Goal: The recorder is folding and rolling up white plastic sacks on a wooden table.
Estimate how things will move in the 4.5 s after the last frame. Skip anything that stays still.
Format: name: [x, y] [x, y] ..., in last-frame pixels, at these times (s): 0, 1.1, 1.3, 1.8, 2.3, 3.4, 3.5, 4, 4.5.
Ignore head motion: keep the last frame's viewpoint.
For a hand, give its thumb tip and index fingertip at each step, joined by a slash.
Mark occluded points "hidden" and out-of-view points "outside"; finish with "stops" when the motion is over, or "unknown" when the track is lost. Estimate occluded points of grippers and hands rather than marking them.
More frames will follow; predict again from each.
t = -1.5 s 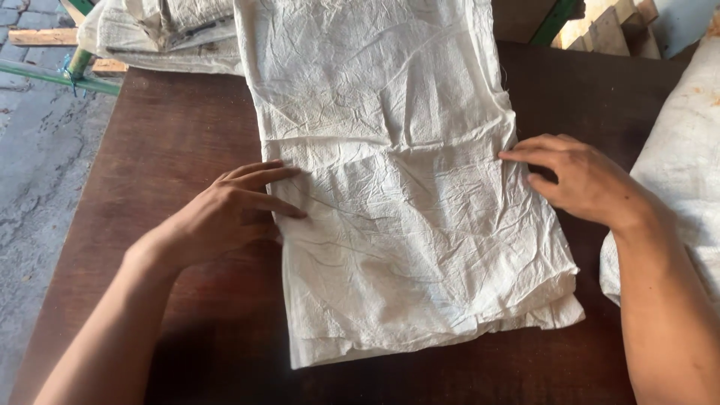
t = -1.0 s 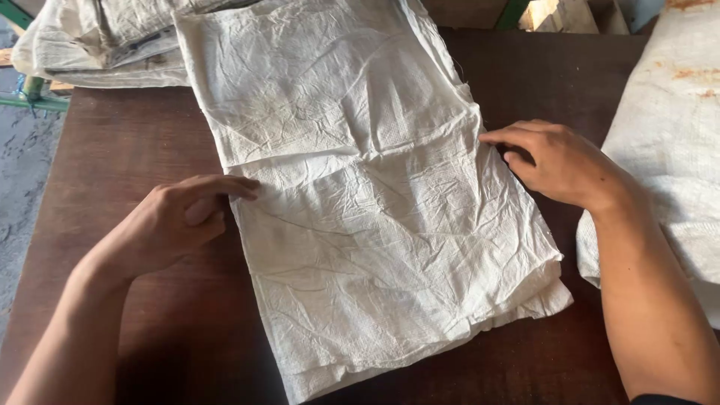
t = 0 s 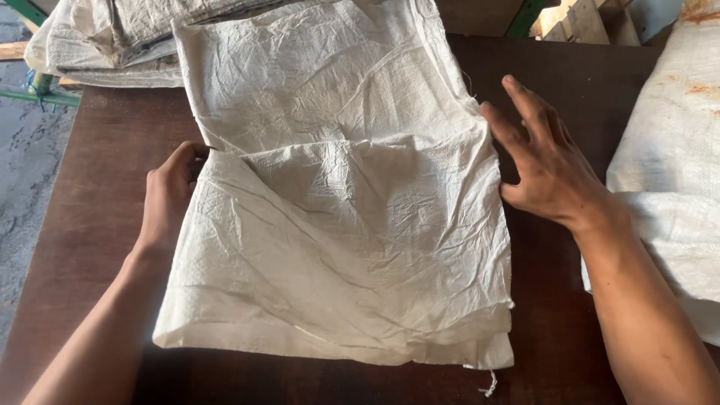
wrinkled white plastic sack: [343, 180] [355, 118] [356, 117] [373, 167] [380, 161] [512, 134] [531, 135] [483, 152] [481, 145]
left hand: [217, 170]/[214, 155] [221, 178]/[220, 202] [233, 197]/[234, 192] [275, 293]/[286, 252] [245, 215]/[232, 181] [454, 232]/[479, 195] [444, 231]/[462, 213] [419, 258]/[422, 233] [409, 253]/[413, 235]
right hand: [502, 172]/[481, 113] [495, 144]/[501, 123] [483, 140]/[508, 107] [495, 143]/[527, 99] [425, 234]/[402, 201] [619, 151]/[608, 137] [643, 145]/[638, 133] [576, 214]/[563, 204] [459, 237]/[453, 219]

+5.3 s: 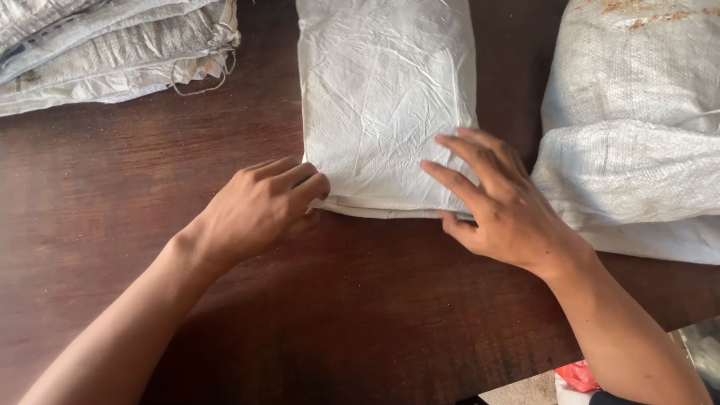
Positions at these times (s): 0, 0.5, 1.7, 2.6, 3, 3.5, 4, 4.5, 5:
left hand: [321, 214]/[323, 189] [346, 207]/[359, 187] [320, 179]/[332, 172] [302, 169]/[287, 172] [311, 169]/[281, 155] [307, 185]/[309, 165] [302, 152]/[295, 147] [307, 178]/[310, 154] [315, 163]/[291, 158]
right hand: [440, 213]/[425, 165] [424, 235]/[440, 183] [433, 218]/[431, 191] [474, 180]/[468, 174] [462, 185]/[459, 175] [462, 184]/[462, 177] [464, 178]/[459, 173] [448, 208]/[447, 193] [456, 186]/[463, 173]

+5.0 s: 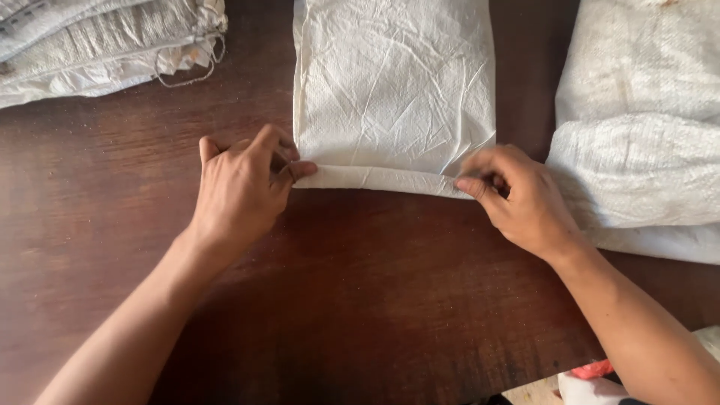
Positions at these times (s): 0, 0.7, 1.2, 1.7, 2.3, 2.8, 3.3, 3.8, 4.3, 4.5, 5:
wrinkled white plastic sack: [394, 92] [389, 93] [387, 107] [386, 111] [389, 111] [386, 106] [389, 107] [389, 107] [385, 101] stops
left hand: [307, 165]/[282, 159] [326, 186]/[336, 158] [370, 227]/[369, 198] [364, 210]/[361, 200] [322, 209]/[337, 195] [303, 196]/[291, 182] [283, 189]/[280, 175] [302, 216]/[306, 179] [300, 180]/[284, 173] [300, 182]/[281, 176] [299, 181]/[287, 163]
right hand: [459, 188]/[466, 174] [441, 208]/[449, 190] [425, 231]/[425, 211] [430, 216]/[432, 203] [441, 205]/[442, 194] [449, 222]/[443, 204] [462, 199]/[454, 192] [461, 204]/[455, 194] [470, 189]/[472, 183] [465, 187]/[474, 180] [465, 202]/[468, 180]

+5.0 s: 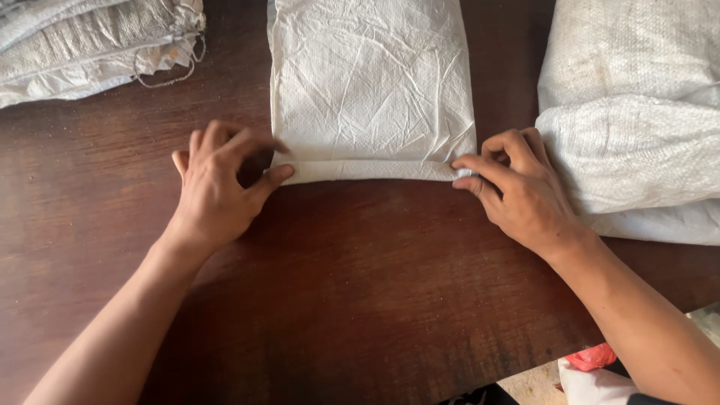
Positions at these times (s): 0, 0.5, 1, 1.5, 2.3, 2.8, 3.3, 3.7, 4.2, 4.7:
left hand: [289, 172]/[277, 155] [283, 169]/[276, 158] [288, 155]/[269, 149] [301, 171]/[294, 150] [301, 160]/[284, 154] [304, 175]/[283, 159] [306, 175]/[286, 160] [305, 176]/[284, 162] [304, 174]/[283, 162] [295, 161]/[281, 153]
right hand: [456, 189]/[457, 166] [465, 165]/[465, 156] [456, 160]/[461, 153] [446, 168]/[455, 156] [450, 157]/[454, 154] [453, 156]/[456, 154] [457, 142]/[465, 155] [468, 137]/[480, 169] [465, 185]/[475, 151] [469, 155]/[471, 149]

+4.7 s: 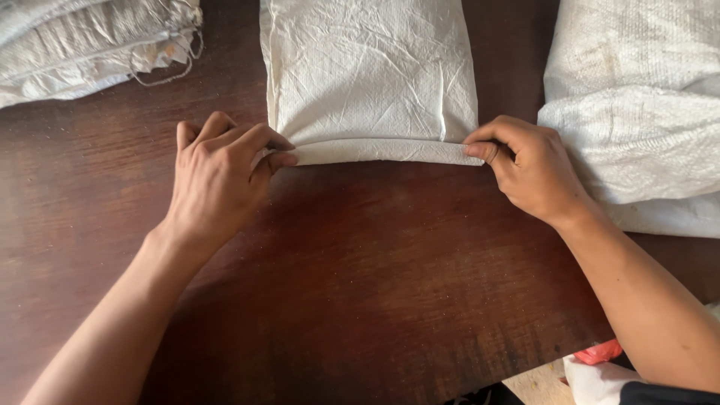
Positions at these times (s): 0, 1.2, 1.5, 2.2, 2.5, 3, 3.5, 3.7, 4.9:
wrinkled white plastic sack: [371, 77] [366, 69] [365, 68] [362, 73] [359, 75] [350, 79] [354, 83] [350, 83] [348, 82]
left hand: [294, 157]/[280, 149] [284, 124]/[262, 136] [280, 122]/[255, 127] [301, 164]/[282, 142] [301, 167]/[281, 143] [299, 168]/[283, 149] [297, 158]/[284, 147] [293, 145]/[282, 146] [293, 138]/[275, 149]
right hand: [471, 147]/[473, 141] [447, 153]/[455, 132] [451, 147]/[452, 131] [458, 137]/[468, 123] [434, 149]/[444, 72] [332, 103]/[317, 25] [327, 79]/[326, 9] [330, 77]/[325, 13] [403, 146]/[407, 122]

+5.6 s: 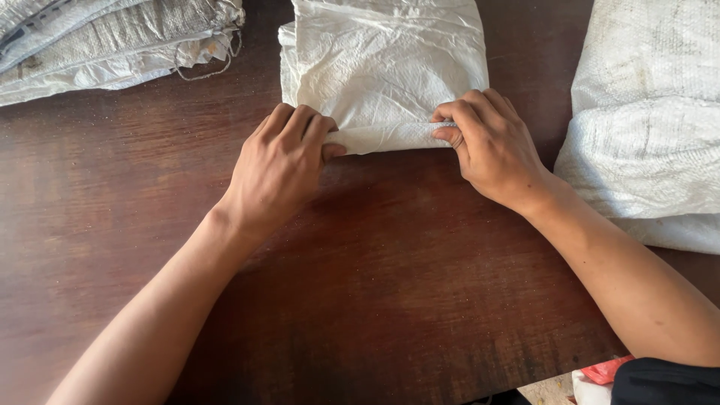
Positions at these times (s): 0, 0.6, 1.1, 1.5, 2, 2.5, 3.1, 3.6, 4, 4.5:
wrinkled white plastic sack: [386, 79] [387, 82] [391, 86] [395, 84] [391, 98] [390, 102] [379, 111] [386, 126] [382, 138] [388, 154]
left hand: [340, 144]/[321, 124] [331, 126]/[314, 118] [332, 150]/[311, 122] [331, 147]/[313, 113] [316, 122]/[301, 128] [330, 154]/[306, 116] [320, 113]/[296, 110] [343, 146]/[316, 121] [352, 151]/[315, 132] [363, 185]/[324, 122]
right hand: [432, 129]/[442, 121] [421, 166]/[437, 128] [427, 158]/[440, 124] [434, 144]/[445, 117] [424, 164]/[436, 123] [426, 151]/[437, 123] [421, 144]/[429, 114] [424, 137]/[434, 119] [404, 174]/[433, 125] [418, 172]/[427, 141]

